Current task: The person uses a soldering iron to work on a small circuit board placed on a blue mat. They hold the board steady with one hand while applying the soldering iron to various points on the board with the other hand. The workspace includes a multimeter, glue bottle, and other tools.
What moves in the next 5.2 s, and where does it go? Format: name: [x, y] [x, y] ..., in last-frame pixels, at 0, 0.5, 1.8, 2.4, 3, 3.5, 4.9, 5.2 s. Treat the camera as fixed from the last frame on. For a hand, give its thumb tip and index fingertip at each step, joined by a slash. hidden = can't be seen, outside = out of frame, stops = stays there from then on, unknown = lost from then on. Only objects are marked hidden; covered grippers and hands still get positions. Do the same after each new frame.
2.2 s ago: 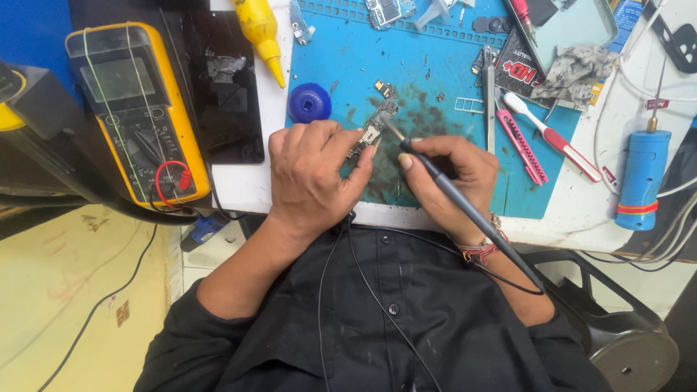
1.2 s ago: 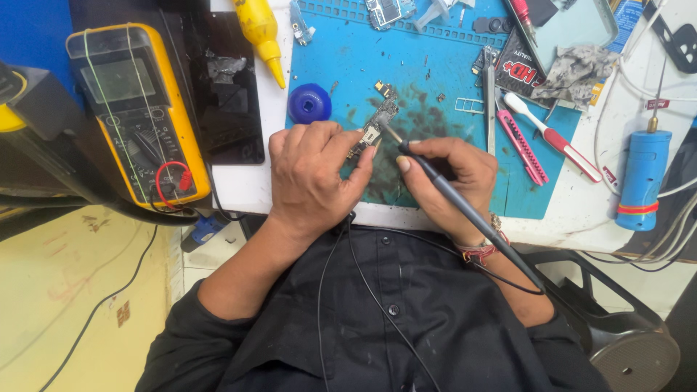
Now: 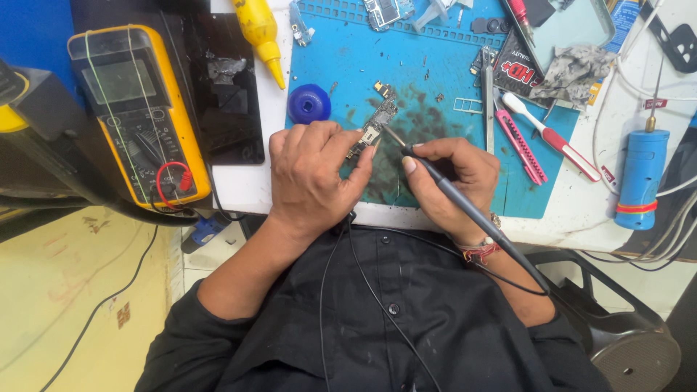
small circuit board: [374, 126] [390, 132] [382, 116] stops
dark gray soldering iron: [465, 205] [487, 195] [461, 205] [456, 206] [454, 206] stops
left hand: [369, 152]/[359, 133] [383, 179]/[390, 144] [377, 167]/[357, 145] [376, 160]/[357, 147] stops
right hand: [413, 156]/[421, 148] [460, 142]/[460, 118] [407, 161]/[417, 152] [402, 162]/[412, 155] [398, 164]/[408, 154] [399, 162]/[407, 153] stops

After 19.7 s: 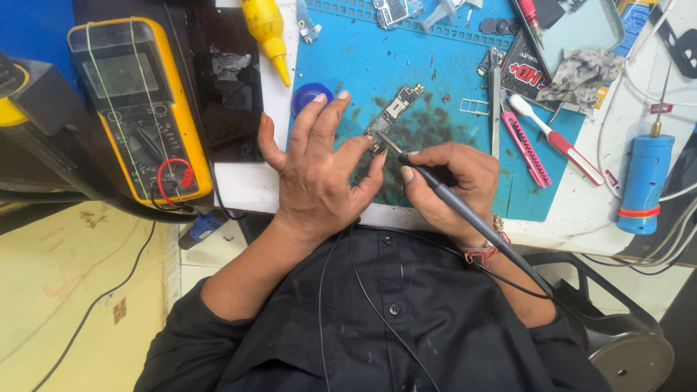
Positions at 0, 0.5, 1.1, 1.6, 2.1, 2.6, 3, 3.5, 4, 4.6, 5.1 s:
left hand: [381, 158]/[364, 149] [381, 159]/[364, 148] [380, 159]/[363, 148] [381, 160]/[364, 146] [381, 158]/[364, 148] [381, 160]/[364, 148] [381, 158]/[364, 148] [381, 158]/[364, 148] [381, 158]/[364, 149] [381, 158]/[364, 147] [380, 160]/[360, 133]
right hand: [408, 166]/[416, 156] [409, 167]/[416, 157] [403, 167]/[411, 156] [412, 157]/[420, 145] [405, 167]/[414, 155] [405, 169]/[415, 156] [413, 161]/[421, 149] [411, 162]/[418, 150] [405, 166]/[415, 155] [410, 158]/[418, 146] [431, 147]/[434, 127]

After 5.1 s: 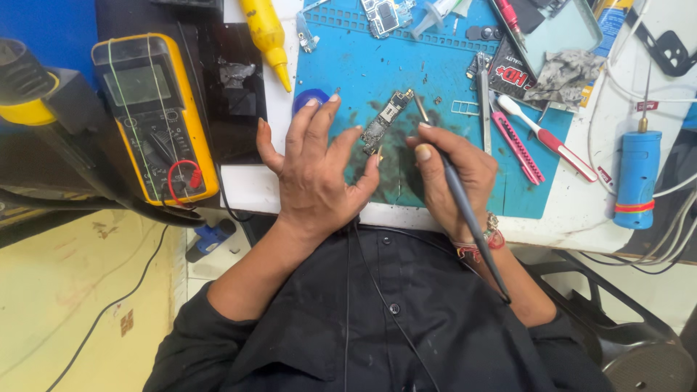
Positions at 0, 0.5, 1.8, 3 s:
small circuit board: [383, 120] [394, 135] [379, 123] [379, 123]
dark gray soldering iron: [460, 196] [414, 177] [456, 200] [454, 198]
left hand: [374, 159]/[354, 135] [359, 164]/[361, 145] [370, 155]/[360, 139] [370, 154]/[361, 140]
right hand: [421, 145]/[424, 126] [383, 163]/[403, 117] [415, 160]/[423, 149] [412, 160]/[421, 147]

